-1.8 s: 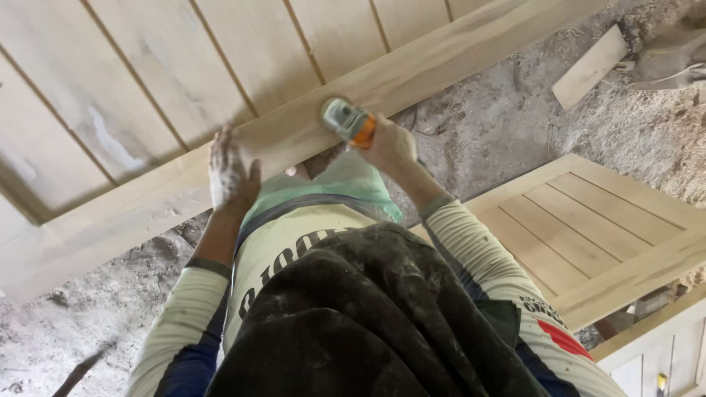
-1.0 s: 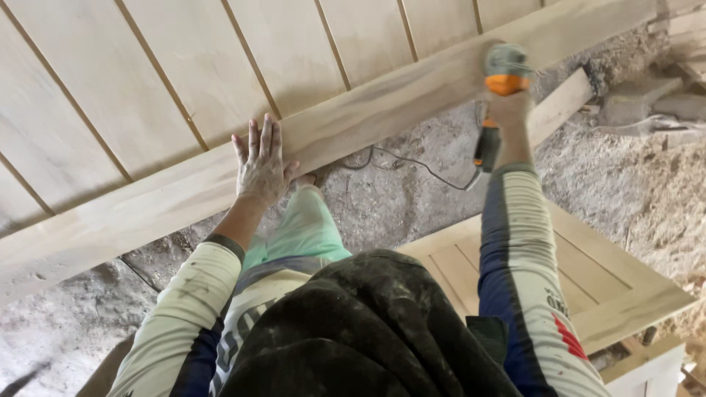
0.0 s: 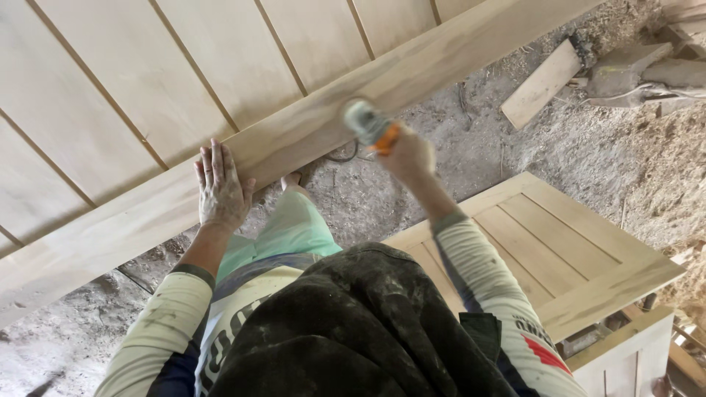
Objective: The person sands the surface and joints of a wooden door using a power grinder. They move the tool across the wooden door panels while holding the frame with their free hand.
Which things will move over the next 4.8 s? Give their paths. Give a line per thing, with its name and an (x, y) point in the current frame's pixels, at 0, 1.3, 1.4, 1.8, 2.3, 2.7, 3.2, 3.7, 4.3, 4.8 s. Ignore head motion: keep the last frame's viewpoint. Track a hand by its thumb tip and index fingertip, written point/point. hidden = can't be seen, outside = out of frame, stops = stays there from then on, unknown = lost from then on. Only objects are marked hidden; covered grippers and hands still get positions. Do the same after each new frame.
orange and grey angle grinder: (381, 135) (372, 149) (351, 162) (243, 222) (161, 275) (49, 336) outside outside (45, 323) outside
left hand: (252, 180)/(221, 146) (194, 217)/(150, 184) (170, 232)/(124, 201) (72, 285)/(7, 268) outside outside outside outside outside outside
right hand: (376, 151)/(391, 134) (359, 165)/(378, 158) (338, 179)/(358, 172) (234, 239)/(251, 226) (154, 292)/(171, 274) (43, 352)/(59, 333) outside outside (37, 335)/(56, 320) outside

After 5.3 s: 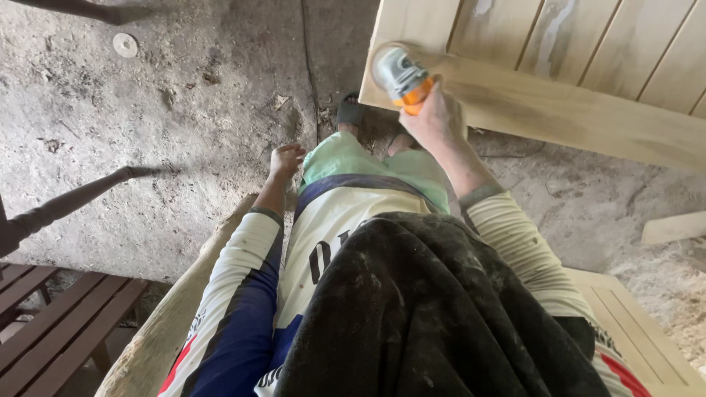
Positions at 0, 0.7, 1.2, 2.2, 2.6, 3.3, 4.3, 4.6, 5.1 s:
orange and grey angle grinder: (413, 94) (407, 93) (429, 100) (573, 124) (626, 145) (449, 100) (516, 102) (552, 113) (596, 127)
left hand: (299, 149)/(305, 140) (339, 109)/(350, 106) (350, 79)/(363, 90) (473, 119)/(485, 68) (470, 125)/(485, 78) (338, 67)/(318, 49) (411, 65)/(397, 34) (454, 95)/(458, 53) (497, 119)/(503, 76)
right hand: (402, 113)/(425, 91) (408, 112)/(425, 98) (422, 118)/(443, 102) (552, 136)/(580, 128) (606, 150)/(621, 150) (439, 116)/(459, 103) (509, 124)/(533, 106) (540, 130)/(565, 117) (581, 145)/(606, 133)

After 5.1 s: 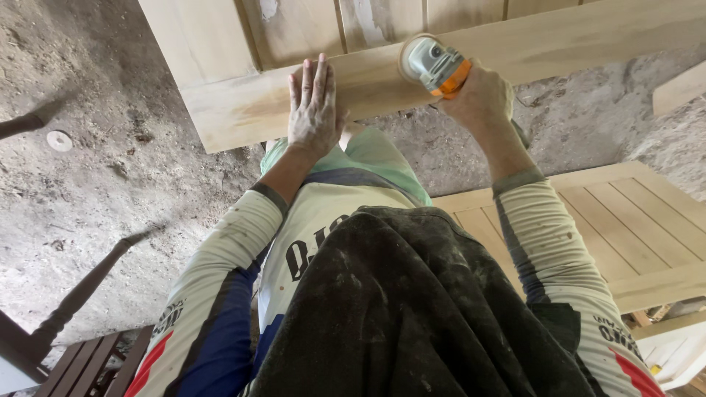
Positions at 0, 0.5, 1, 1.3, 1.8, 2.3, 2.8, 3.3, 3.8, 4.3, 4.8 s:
orange and grey angle grinder: (449, 76) (473, 82) (363, 102) (304, 116) (204, 150) (339, 126) (249, 149) (328, 132) (420, 115) (502, 103) (410, 112)
left hand: (346, 110)/(327, 67) (335, 132)/(323, 83) (190, 148)/(138, 122) (167, 169)/(121, 150) (151, 182)/(107, 161) (158, 172)/(120, 152) (162, 144)/(136, 114) (238, 141)/(207, 103) (331, 127)/(307, 77) (350, 126)/(345, 79) (281, 149)/(262, 106)
right hand: (441, 102)/(463, 78) (451, 96)/(476, 85) (348, 122)/(366, 109) (293, 137)/(312, 122) (209, 172)/(218, 149) (329, 151)/(347, 130) (255, 173)/(269, 149) (326, 150)/(345, 132) (408, 131)/(433, 115) (485, 123)/(507, 108) (393, 129)/(416, 112)

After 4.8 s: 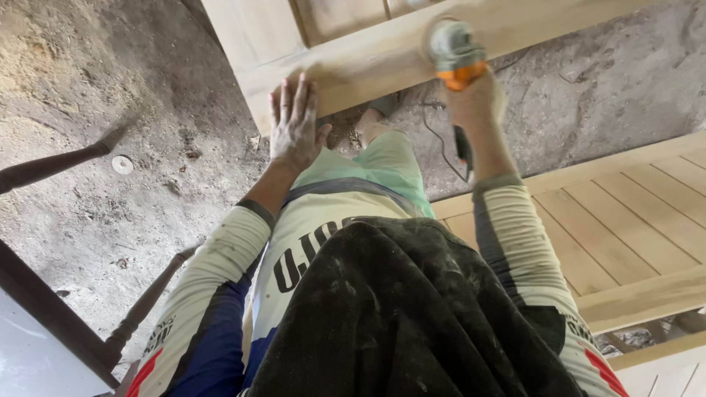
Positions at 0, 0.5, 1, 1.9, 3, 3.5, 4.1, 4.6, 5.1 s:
orange and grey angle grinder: (462, 68) (350, 104) (413, 79) (501, 59) (346, 86) (340, 126) (439, 100) (503, 75) (590, 55)
left hand: (331, 124)/(311, 80) (282, 131)/(246, 99) (285, 125)/(246, 97) (417, 84)/(394, 36) (240, 125)/(199, 98) (241, 114)/(205, 85) (346, 100)/(325, 56) (395, 79)/(377, 33) (407, 79)/(390, 30)
right hand: (444, 90)/(468, 69) (355, 125)/(368, 99) (408, 107)/(431, 79) (488, 80)/(509, 60) (345, 111)/(361, 89) (342, 148)/(355, 125) (434, 124)/(454, 101) (492, 97)/(516, 78) (563, 76)/(590, 66)

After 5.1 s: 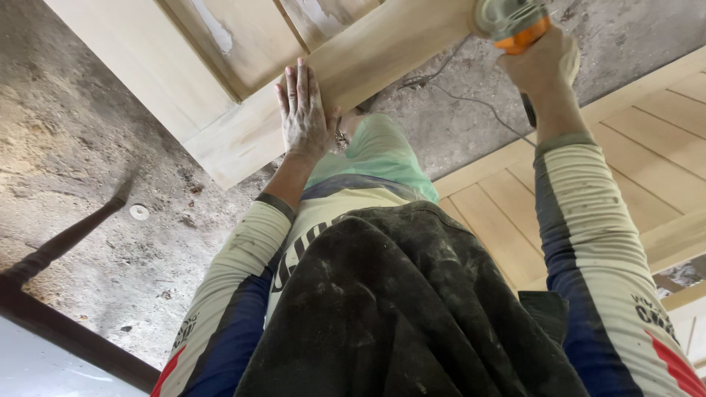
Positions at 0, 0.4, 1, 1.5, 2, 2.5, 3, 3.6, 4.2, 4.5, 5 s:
orange and grey angle grinder: (522, 32) (444, 83) (392, 106) (495, 42) (365, 100) (356, 128) (478, 67) outside (347, 65) (275, 120) (207, 178)
left hand: (338, 106)/(306, 67) (294, 142)/(265, 107) (263, 157)/(228, 130) (263, 155)/(226, 127) (255, 156)/(223, 130) (235, 157)/(216, 132) (238, 152)/(217, 130) (244, 142)/(208, 126) (242, 160)/(214, 137) (208, 182)/(175, 166) (159, 212)/(146, 205)
right hand: (499, 59)/(526, 42) (429, 99)/(450, 85) (384, 126)/(408, 107) (483, 70)/(503, 46) (364, 123)/(374, 102) (354, 148)/(370, 123) (465, 93)/(484, 67) (503, 12)/outside (342, 98)/(369, 66) (282, 147)/(291, 121) (227, 196)/(227, 176)

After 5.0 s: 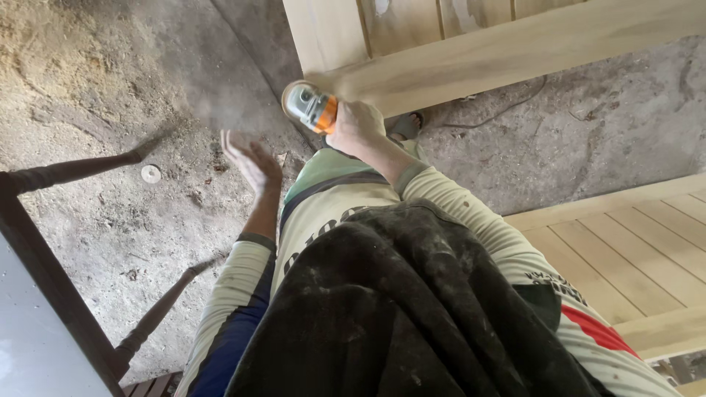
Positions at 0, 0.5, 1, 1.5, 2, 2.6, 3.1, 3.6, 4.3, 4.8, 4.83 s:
orange and grey angle grinder: (322, 112) (499, 83) (538, 73) (414, 103) (351, 135) (391, 126) (359, 124) (358, 129) (509, 87) (609, 74) (607, 73)
left hand: (246, 139)/(230, 131) (288, 131)/(284, 117) (311, 118)/(303, 102) (280, 129)/(281, 124) (269, 150)/(270, 144) (282, 132)/(312, 130) (231, 219)/(258, 211) (262, 175)/(285, 179) (332, 100)/(298, 97) (401, 116)/(395, 77) (401, 120)/(396, 80)
right hand: (332, 135)/(339, 118) (481, 104)/(501, 91) (517, 87)/(536, 78) (405, 124)/(424, 113) (357, 150)/(367, 133) (383, 149)/(404, 129) (366, 143)/(375, 127) (366, 150)/(373, 128) (497, 106)/(517, 90) (586, 85)/(609, 85) (583, 86)/(605, 85)

